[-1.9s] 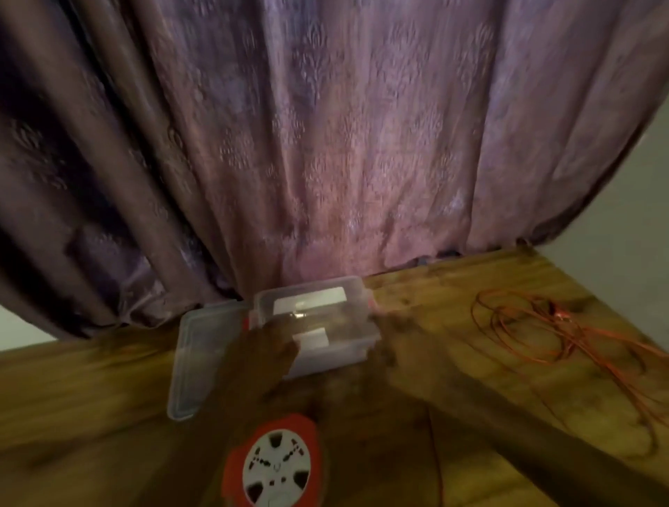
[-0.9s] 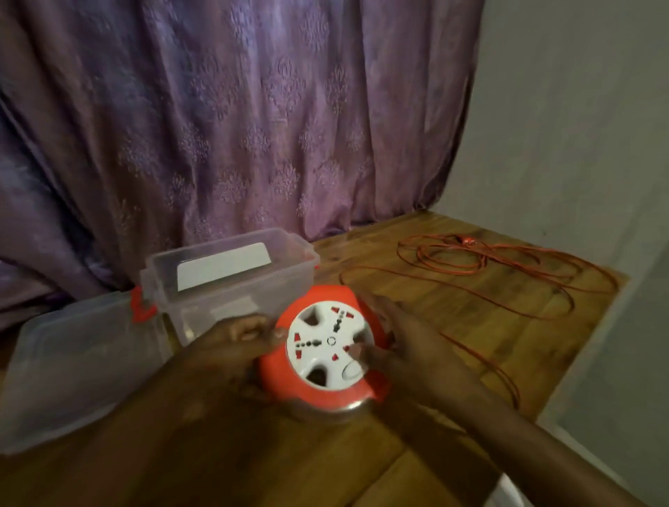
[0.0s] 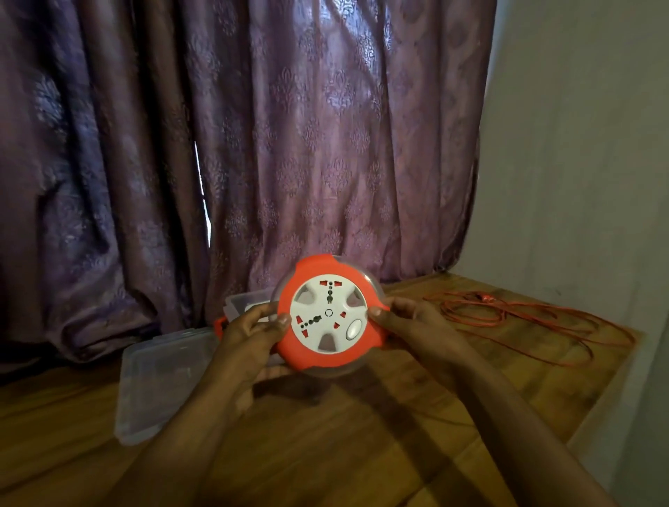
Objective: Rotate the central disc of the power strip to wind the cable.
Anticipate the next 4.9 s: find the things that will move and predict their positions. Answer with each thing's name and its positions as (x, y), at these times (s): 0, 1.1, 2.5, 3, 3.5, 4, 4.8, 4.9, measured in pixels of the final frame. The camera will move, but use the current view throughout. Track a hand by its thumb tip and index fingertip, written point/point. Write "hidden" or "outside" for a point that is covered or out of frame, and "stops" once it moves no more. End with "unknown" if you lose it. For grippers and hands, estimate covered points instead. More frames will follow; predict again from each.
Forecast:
round orange and white power strip reel with cord: (328, 314) (319, 284) (329, 297) (332, 302) (323, 304) (328, 308) (320, 299) (325, 300)
left hand: (288, 312)/(286, 305) (306, 321)/(292, 320) (347, 305)/(317, 276) (321, 342)/(339, 300) (342, 307)/(316, 280) (319, 342)/(345, 301) (334, 312)/(331, 279) (333, 320)/(349, 293)
right hand: (371, 311)/(364, 312) (354, 299)/(348, 298) (352, 322)/(359, 315) (361, 317)/(362, 316) (350, 326)/(359, 320) (357, 319)/(363, 320) (352, 321)/(359, 315) (359, 317)/(365, 313)

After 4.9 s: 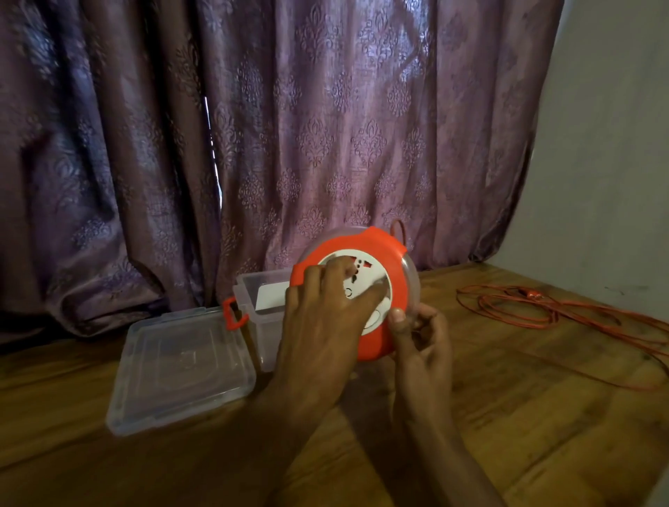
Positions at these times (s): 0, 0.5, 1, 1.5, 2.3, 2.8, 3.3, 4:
round orange and white power strip reel with cord: (353, 293) (379, 289) (349, 288) (364, 289) (344, 286) (353, 292) (353, 284) (359, 287)
left hand: (359, 315)/(379, 282) (356, 284)/(351, 265) (372, 295)/(346, 253) (347, 295)/(364, 258) (367, 283)/(329, 253) (353, 317)/(378, 295) (376, 282)/(345, 247) (334, 292)/(355, 260)
right hand: (391, 313)/(398, 307) (413, 308)/(421, 306) (382, 312)/(393, 299) (401, 310)/(403, 308) (372, 316)/(387, 301) (390, 314)/(393, 309) (377, 313)/(393, 304) (391, 310)/(400, 305)

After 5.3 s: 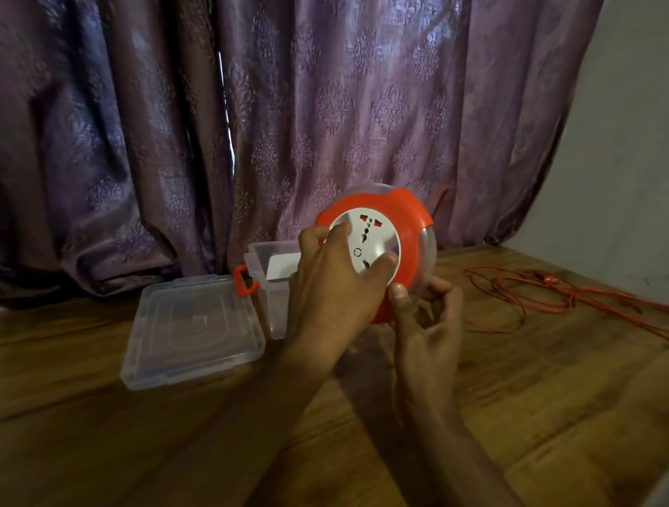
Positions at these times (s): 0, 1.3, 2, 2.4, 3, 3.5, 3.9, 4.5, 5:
round orange and white power strip reel with cord: (369, 253) (363, 249) (391, 245) (365, 249) (387, 253) (361, 255) (373, 258) (359, 254) (377, 254)
left hand: (390, 248)/(352, 215) (384, 247)/(353, 209) (379, 245)/(376, 215) (384, 248)/(353, 213) (356, 239)/(365, 213) (379, 260)/(355, 219) (359, 281)/(393, 236) (373, 248)/(341, 221) (361, 272)/(384, 223)
right hand: (393, 283)/(412, 274) (387, 288)/(410, 276) (419, 278)/(432, 274) (391, 287)/(411, 277) (417, 281)/(430, 279) (384, 289)/(405, 279) (405, 281)/(416, 280) (383, 290)/(403, 279) (407, 281)/(420, 279)

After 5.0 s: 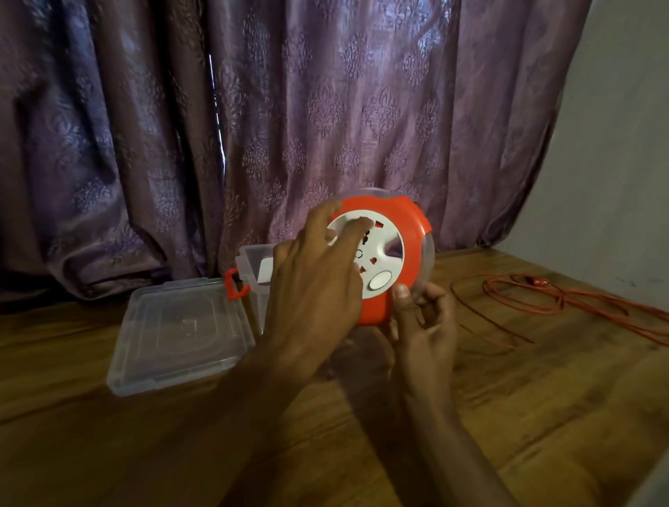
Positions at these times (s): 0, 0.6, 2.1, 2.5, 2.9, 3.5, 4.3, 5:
round orange and white power strip reel with cord: (366, 256) (349, 258) (339, 264) (354, 266) (374, 258) (350, 258) (370, 249) (367, 255)
left hand: (349, 274)/(372, 226) (366, 255)/(333, 227) (356, 246)/(309, 220) (356, 281)/(380, 242) (361, 245)/(359, 218) (368, 250)/(334, 217) (383, 271)/(379, 209) (349, 266)/(387, 242)
right hand: (396, 283)/(408, 281) (374, 294)/(392, 282) (368, 295)/(385, 285) (393, 289)/(398, 286) (409, 288)/(417, 284) (379, 291)/(398, 278) (401, 280)/(416, 276) (401, 284)/(408, 280)

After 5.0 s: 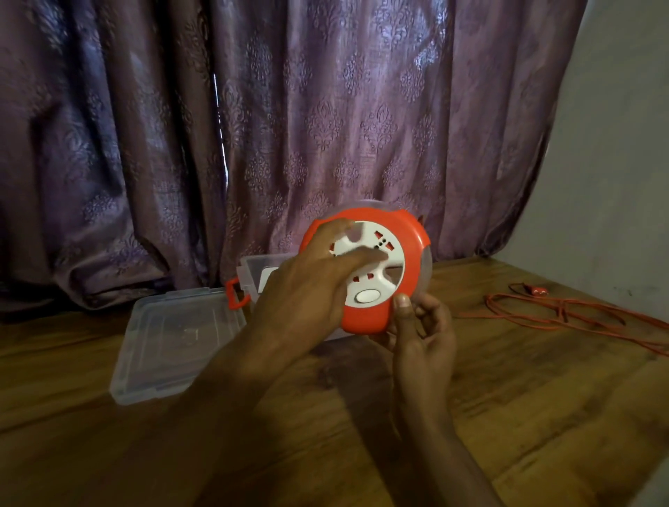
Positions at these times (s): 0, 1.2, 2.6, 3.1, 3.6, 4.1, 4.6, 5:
round orange and white power strip reel with cord: (364, 267) (357, 261) (354, 263) (351, 268) (360, 262) (350, 262) (354, 266) (364, 260)
left hand: (346, 277)/(382, 254) (378, 262)/(344, 225) (362, 256)/(341, 227) (336, 286)/(379, 246) (362, 259)/(345, 230) (369, 271)/(345, 217) (337, 270)/(376, 235) (373, 259)/(348, 225)
right hand: (397, 294)/(404, 291) (380, 299)/(400, 288) (376, 300)/(397, 289) (380, 301)/(390, 290) (384, 295)/(402, 289) (376, 300)/(393, 288) (386, 300)/(395, 291) (393, 296)/(409, 285)

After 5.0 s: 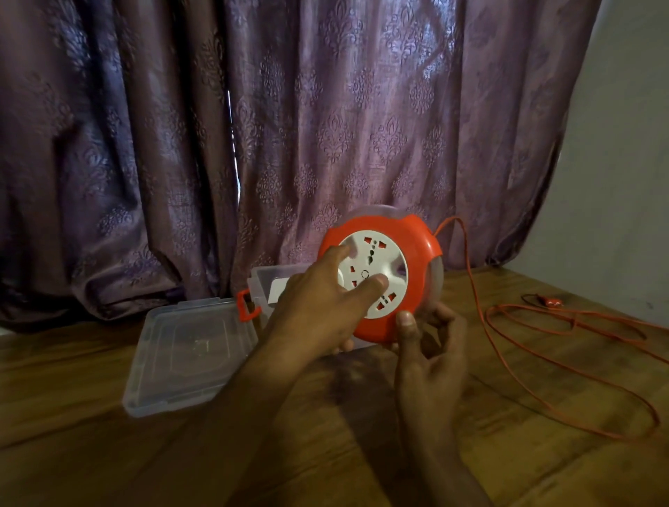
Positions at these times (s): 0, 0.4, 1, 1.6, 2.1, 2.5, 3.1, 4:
round orange and white power strip reel with cord: (376, 274) (366, 275) (364, 282) (366, 276) (373, 265) (359, 274) (375, 275) (362, 276)
left hand: (385, 274)/(359, 239) (378, 282)/(354, 237) (352, 301)/(395, 253) (389, 281)/(352, 241) (376, 279)/(365, 213) (378, 290)/(363, 229) (372, 275)/(363, 244) (368, 287)/(348, 230)
right hand: (405, 312)/(422, 300) (391, 316)/(411, 302) (400, 314)/(408, 305) (398, 314)/(415, 302) (394, 317)/(406, 303) (388, 316)/(401, 303) (409, 309)/(418, 301) (397, 315)/(408, 302)

